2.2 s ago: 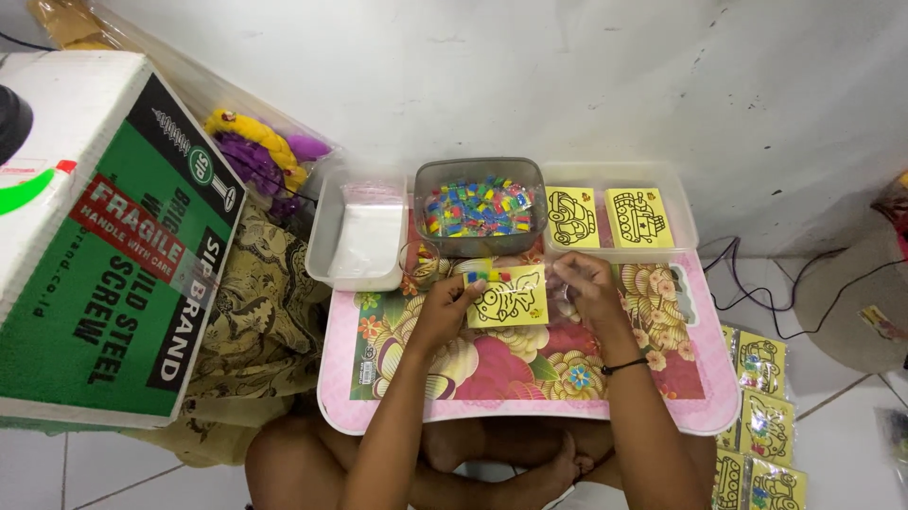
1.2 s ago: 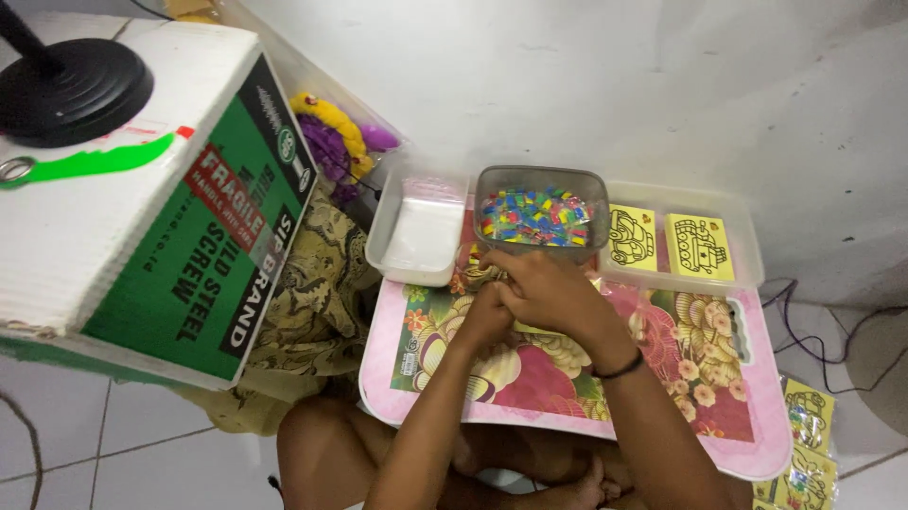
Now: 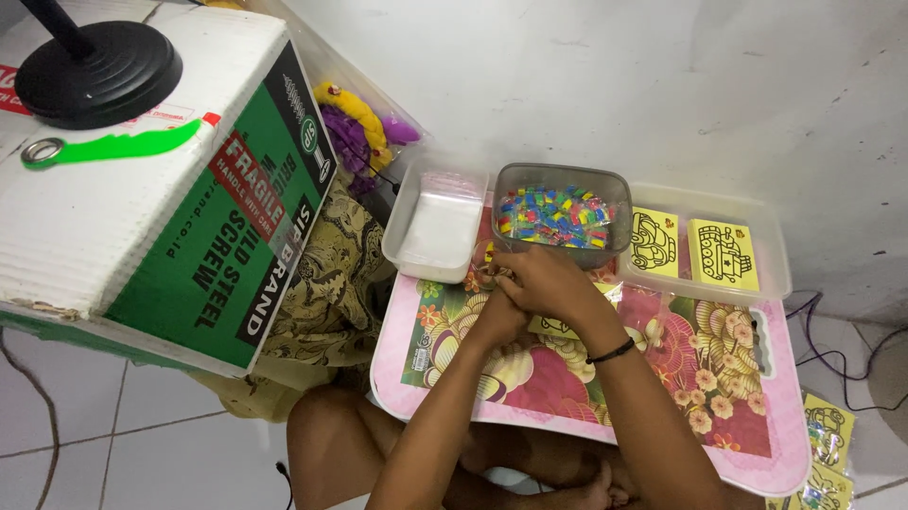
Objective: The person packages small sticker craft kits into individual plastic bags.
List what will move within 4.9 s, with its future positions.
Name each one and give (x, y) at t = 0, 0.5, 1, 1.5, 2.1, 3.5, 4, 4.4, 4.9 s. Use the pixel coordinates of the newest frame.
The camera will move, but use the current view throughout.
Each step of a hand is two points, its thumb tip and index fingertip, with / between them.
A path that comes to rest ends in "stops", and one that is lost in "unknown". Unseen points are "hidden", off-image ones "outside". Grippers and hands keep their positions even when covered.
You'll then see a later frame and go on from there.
clear bag with yellow fish card and colorful packets: (553, 323) (554, 322) (566, 321) (571, 312) (579, 317) stops
thin wooden stick: hidden hidden (508, 276) (632, 289) (688, 305) (689, 317) (689, 316) (693, 315) (685, 317)
left hand: (531, 304)/(539, 291) (533, 303)/(544, 285) (547, 296)/(550, 287) (554, 295)/(555, 307) (560, 299)/(562, 308) stops
right hand: (500, 281)/(495, 269) (501, 283)/(499, 268) (518, 270)/(517, 268) (644, 285)/(643, 287) (704, 308)/(703, 308) (679, 317)/(685, 314) (683, 317)/(688, 312) (691, 316)/(695, 313) (679, 321)/(679, 312)

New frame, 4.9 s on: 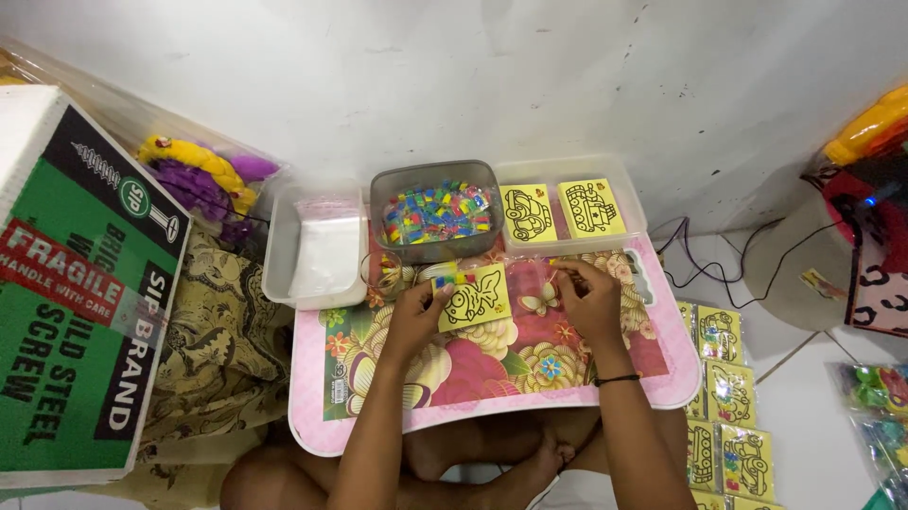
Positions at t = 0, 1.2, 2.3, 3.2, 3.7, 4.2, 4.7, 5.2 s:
thin wooden stick: (563, 268) (563, 267) (562, 266) (540, 269) (537, 276) hidden hidden hidden
right hand: (559, 272)/(557, 264) (561, 268)/(568, 267) (564, 265)/(570, 266) (562, 271)/(550, 259) (548, 281)/(547, 271) (519, 297)/(515, 288) (507, 313)/(504, 310) (502, 317)/(498, 309)

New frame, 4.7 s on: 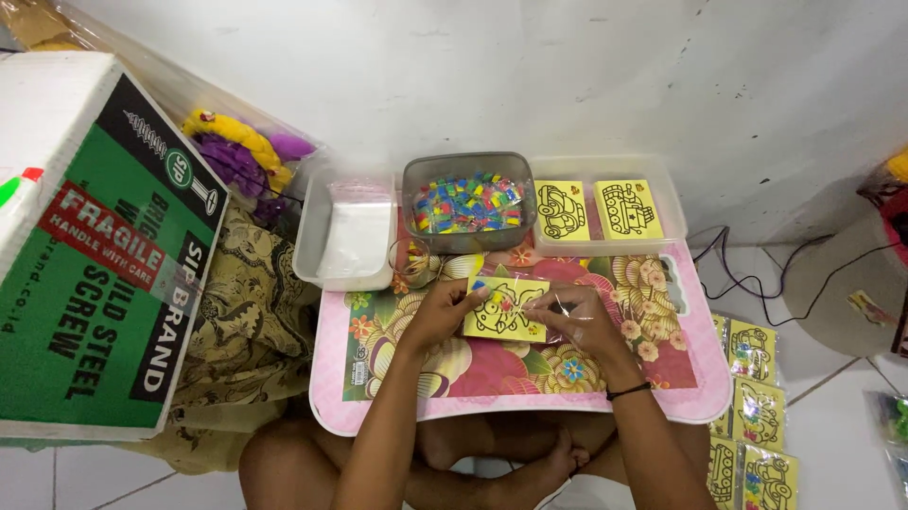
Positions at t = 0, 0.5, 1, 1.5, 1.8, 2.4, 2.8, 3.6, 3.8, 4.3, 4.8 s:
left hand: (486, 291)/(485, 308) (484, 291)/(490, 300) (493, 315)/(494, 298) (491, 311)/(493, 293) (491, 312)/(490, 285) (492, 312)/(485, 261) (495, 311)/(493, 281) stops
right hand: (533, 314)/(530, 311) (528, 318)/(525, 309) (527, 318)/(528, 315) (528, 318)/(524, 312) (527, 323)/(522, 309) (521, 328)/(513, 300) (526, 318)/(517, 293) (524, 319)/(518, 296) (524, 320)/(518, 297) (521, 318)/(517, 289) (518, 320)/(517, 285)

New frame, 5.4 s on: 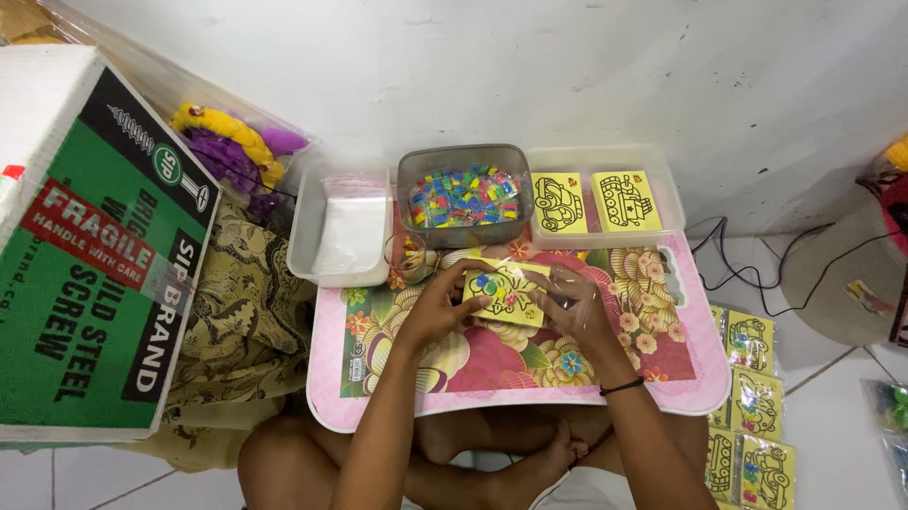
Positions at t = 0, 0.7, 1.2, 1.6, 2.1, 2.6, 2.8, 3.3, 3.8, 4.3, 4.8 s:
left hand: (492, 301)/(491, 273) (491, 300)/(492, 283) (491, 300)/(495, 279) (492, 300)/(493, 283) (492, 297)/(491, 280) (493, 299)/(491, 291) (492, 298)/(496, 286) (493, 299)/(498, 289) (492, 300)/(499, 288) (493, 300)/(501, 282) (492, 297)/(500, 279)
right hand: (527, 299)/(527, 271) (527, 303)/(524, 283) (519, 310)/(519, 287) (519, 310)/(523, 284) (516, 315)/(522, 280) (516, 307)/(522, 280) (521, 301)/(527, 281) stops

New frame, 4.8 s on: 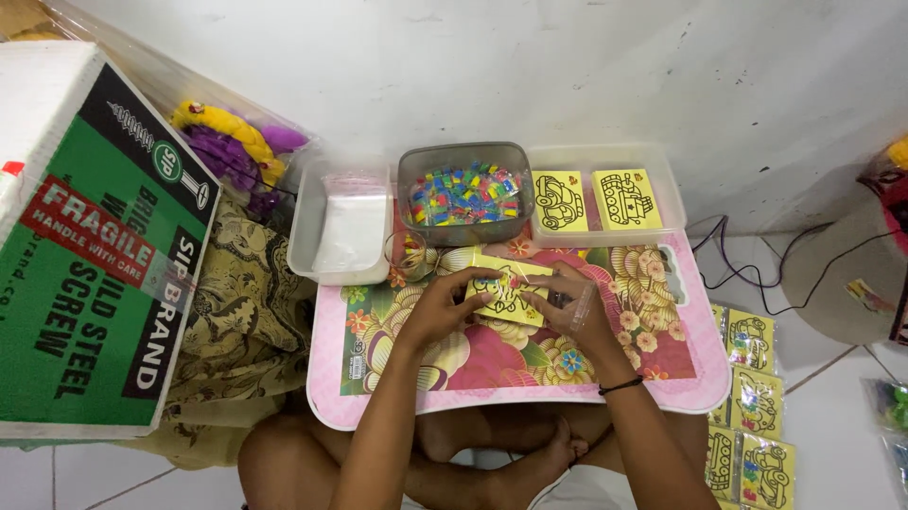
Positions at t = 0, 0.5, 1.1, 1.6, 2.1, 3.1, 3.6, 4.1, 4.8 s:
clear bag with yellow fish card and colorful packets: (508, 290) (508, 292) (509, 288) (507, 288) (502, 277) (528, 267) (527, 286) (518, 290) (514, 288)
left hand: (492, 297)/(500, 278) (493, 300)/(500, 285) (492, 297)/(499, 284) (492, 298)/(499, 283) (485, 289)/(491, 269) (522, 310)/(520, 268) (491, 289)/(483, 261) (496, 286)/(498, 268) (496, 285)/(494, 269)
right hand: (523, 300)/(526, 279) (520, 301)/(521, 278) (527, 295)/(526, 275) (529, 293)/(524, 277) (571, 268)/(561, 275) (552, 282)/(549, 277) (554, 281)/(550, 281) (543, 287)/(540, 287) (540, 289)/(537, 286)

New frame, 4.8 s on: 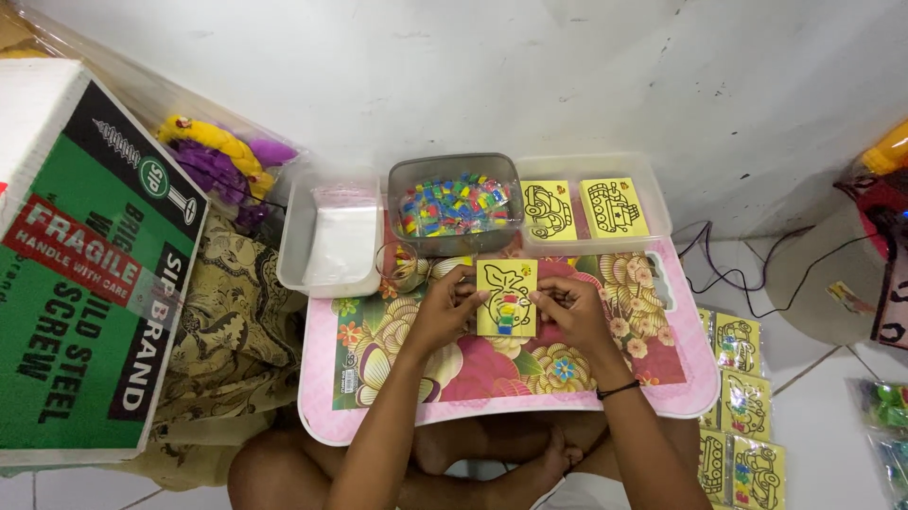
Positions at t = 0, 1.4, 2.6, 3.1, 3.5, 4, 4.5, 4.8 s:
left hand: (489, 294)/(486, 278) (485, 291)/(482, 269) (475, 283)/(475, 270) (477, 282)/(476, 279) (475, 281)/(472, 281) (473, 277)/(473, 277) (483, 287)/(484, 296) (480, 285)/(481, 293)
right hand: (532, 298)/(530, 294) (535, 292)/(538, 265) (535, 294)/(532, 268) (538, 291)/(538, 284) (538, 284)/(539, 283) (538, 284)/(539, 286) (544, 278)/(545, 276) (542, 281)/(537, 280)

